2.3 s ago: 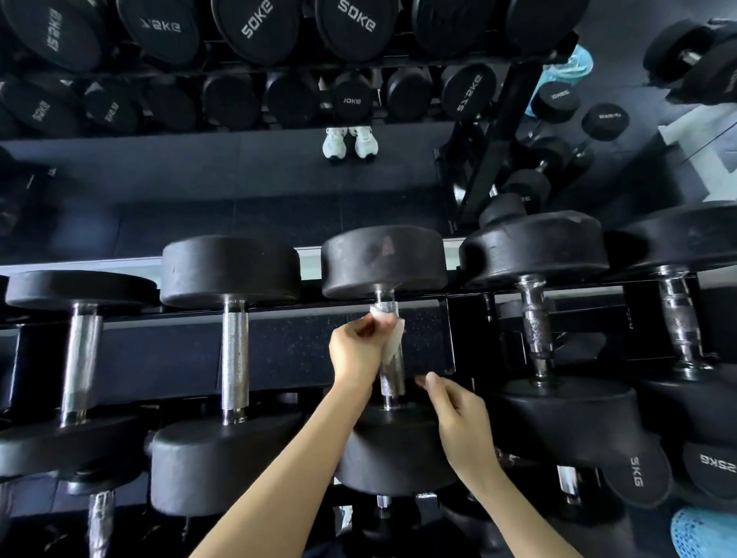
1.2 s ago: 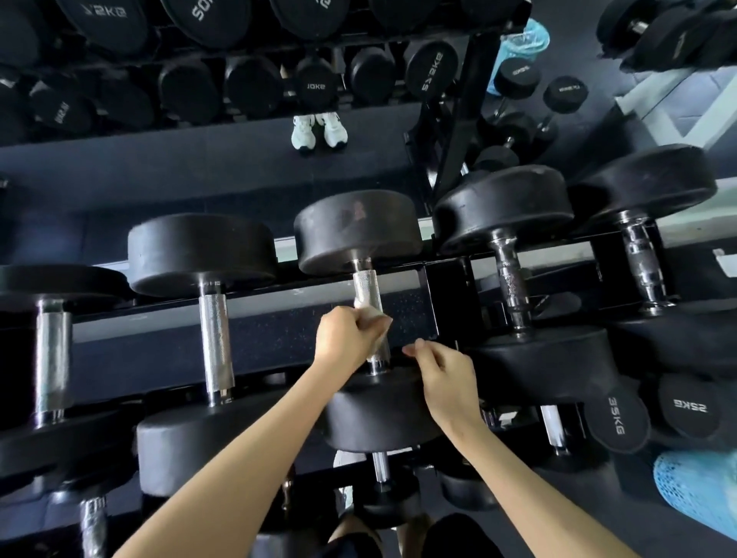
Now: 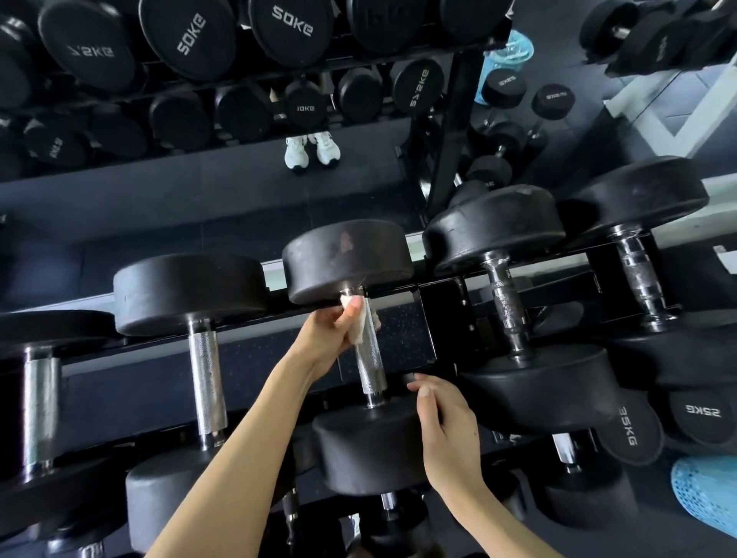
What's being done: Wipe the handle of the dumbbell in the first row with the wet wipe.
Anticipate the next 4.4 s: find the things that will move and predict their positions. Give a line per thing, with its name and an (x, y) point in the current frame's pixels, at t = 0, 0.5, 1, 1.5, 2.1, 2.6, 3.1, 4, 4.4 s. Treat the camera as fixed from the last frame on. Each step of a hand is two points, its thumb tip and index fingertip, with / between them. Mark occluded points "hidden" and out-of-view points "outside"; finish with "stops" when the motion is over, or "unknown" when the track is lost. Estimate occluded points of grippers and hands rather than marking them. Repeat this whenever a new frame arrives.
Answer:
white wet wipe: (358, 318) (369, 396) (369, 386) (345, 377) (459, 335) (520, 284) (504, 279) (508, 277) (499, 278)
left hand: (361, 295)/(373, 320) (382, 381)/(352, 400) (391, 375)/(375, 385) (361, 369)/(330, 378) (433, 328)/(424, 358) (501, 253)/(480, 250) (517, 228)/(499, 188) (528, 183)/(502, 185) (530, 182)/(504, 183)
right hand: (425, 387)/(403, 392) (430, 387)/(403, 381) (429, 388)/(403, 382) (422, 386)/(402, 381) (457, 339)/(467, 365) (525, 260)/(519, 298) (494, 276)/(496, 282) (501, 264)/(503, 264) (490, 262)/(500, 276)

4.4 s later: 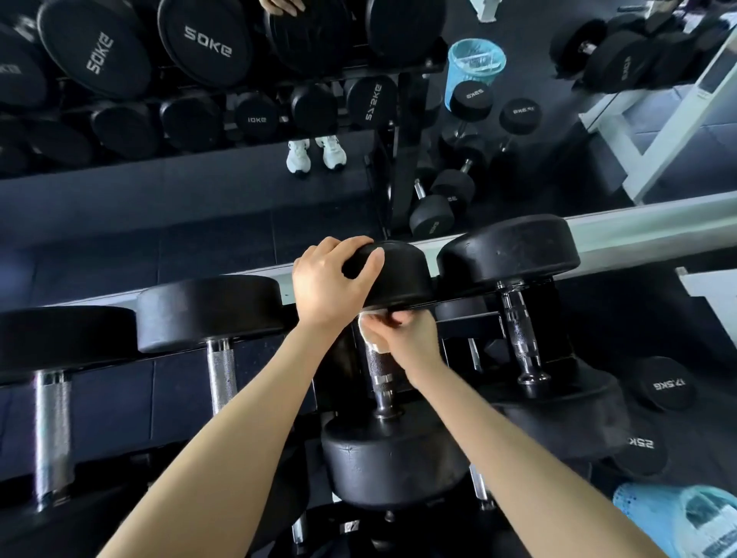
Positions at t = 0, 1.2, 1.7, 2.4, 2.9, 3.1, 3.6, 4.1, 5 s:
white wet wipe: (372, 331) (385, 384) (380, 366) (373, 338) (375, 356) (385, 384) (388, 397) (379, 394) (373, 386)
left hand: (377, 246)/(369, 238) (353, 276)/(329, 242) (354, 275)/(338, 247) (354, 274)/(340, 248) (350, 273)/(335, 249) (350, 272)/(337, 250) (348, 272)/(332, 248) (351, 271)/(334, 249) (345, 364)/(356, 371)
right hand: (364, 315)/(374, 329) (376, 373)/(396, 388) (378, 357)/(374, 356) (360, 321)/(376, 324) (361, 356)/(382, 366) (370, 389)/(394, 386) (386, 413)/(384, 411) (372, 392)/(395, 370) (383, 353)/(374, 367)

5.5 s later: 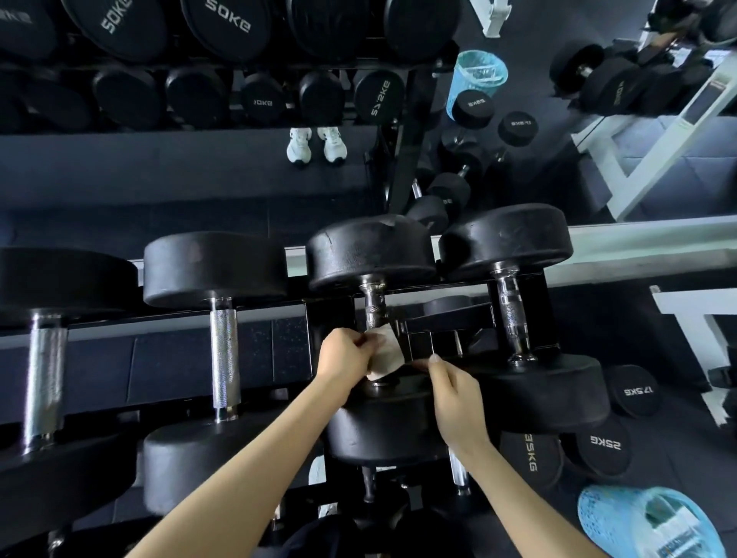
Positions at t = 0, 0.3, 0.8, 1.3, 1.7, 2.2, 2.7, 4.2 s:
white wet wipe: (385, 351) (376, 332) (375, 305) (378, 308) (379, 342) (378, 347) (377, 361) (380, 371)
left hand: (381, 335)/(367, 359) (379, 307)/(378, 343) (366, 288)/(381, 294) (382, 294)/(377, 312) (391, 334)/(375, 350) (383, 319)/(377, 347) (389, 346)/(371, 358) (384, 354)/(379, 359)

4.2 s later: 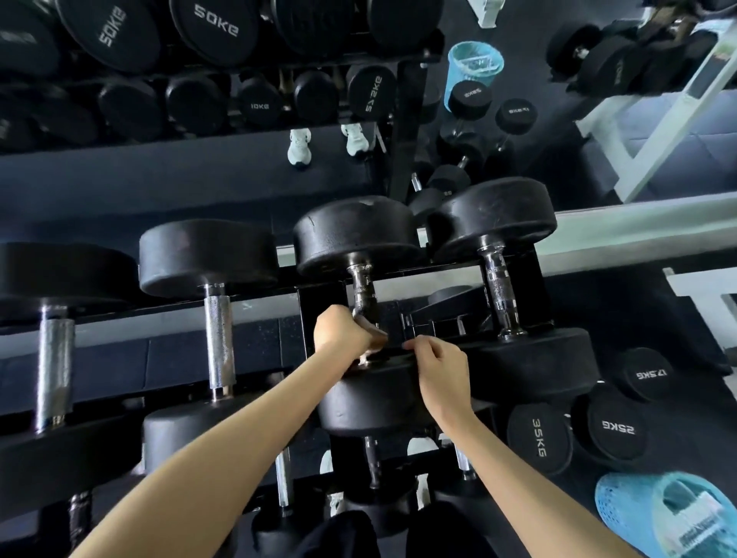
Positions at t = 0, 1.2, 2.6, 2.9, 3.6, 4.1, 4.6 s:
white wet wipe: (368, 349) (514, 271) (489, 274) (504, 299) (495, 266) (510, 305) (525, 319)
left hand: (372, 333)/(366, 337) (503, 198)/(473, 175) (515, 195)/(494, 180) stops
right hand: (418, 338)/(396, 346) (506, 271)/(522, 298) (481, 265)/(495, 284) (490, 295)/(511, 308) (489, 244)/(487, 255) (497, 300)/(504, 313) (504, 321)/(536, 325)

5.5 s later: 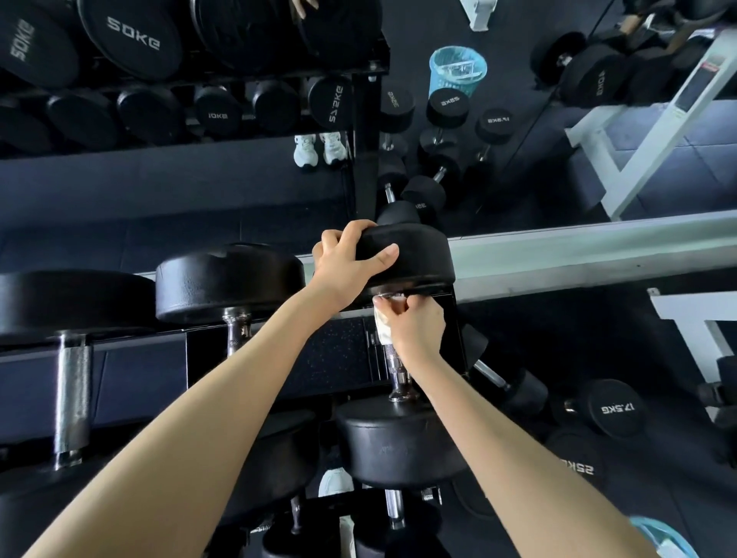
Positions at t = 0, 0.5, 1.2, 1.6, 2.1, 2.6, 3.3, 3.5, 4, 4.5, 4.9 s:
white wet wipe: (387, 321) (394, 316) (393, 326) (399, 318) (392, 345) (392, 384) (395, 382) (393, 382) (398, 355) stops
left hand: (392, 243)/(378, 223) (395, 239)/(378, 220) (386, 325)/(383, 347) (400, 293)/(395, 313) (401, 323)/(397, 346) (408, 383)/(402, 388) (412, 377)/(399, 387) (412, 364)/(400, 373) (404, 326)/(398, 355) (407, 323)/(384, 346) (396, 342)/(401, 353)
right hand: (379, 289)/(396, 301) (390, 289)/(399, 316) (405, 347)/(386, 336) (426, 352)/(425, 390) (423, 354)/(438, 403) (444, 360)/(425, 374) (481, 362)/(451, 368) (479, 363)/(450, 367) (474, 364)/(449, 367) (471, 365)/(447, 374) (468, 368)/(445, 378)

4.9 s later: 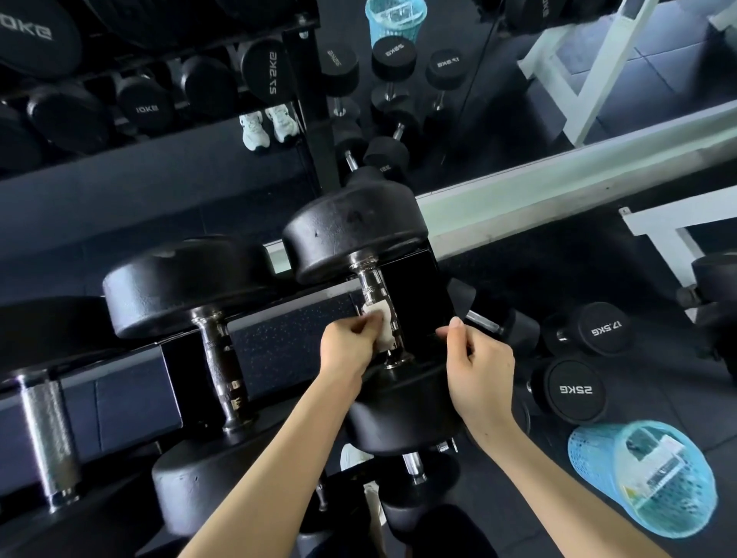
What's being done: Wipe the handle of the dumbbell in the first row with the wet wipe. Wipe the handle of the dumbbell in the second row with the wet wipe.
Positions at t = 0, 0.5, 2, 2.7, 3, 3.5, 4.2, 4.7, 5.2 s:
white wet wipe: (381, 324) (376, 289) (386, 344) (379, 476) outside (463, 508) (406, 442) (401, 446) (399, 439)
left hand: (381, 309)/(388, 320) (366, 269)/(380, 294) (397, 335)/(359, 350) (394, 459)/(391, 474) outside/(454, 537) (427, 520)/(414, 508) (389, 407)/(384, 387) (390, 405)/(390, 383) (390, 405)/(389, 384)
right hand: (456, 320)/(435, 335) (455, 321)/(434, 339) (455, 317)/(435, 328) (509, 456)/(495, 451) outside/(491, 535) (470, 505)/(476, 512) (404, 448)/(404, 440) (391, 444)/(410, 449) (394, 437)/(404, 434)

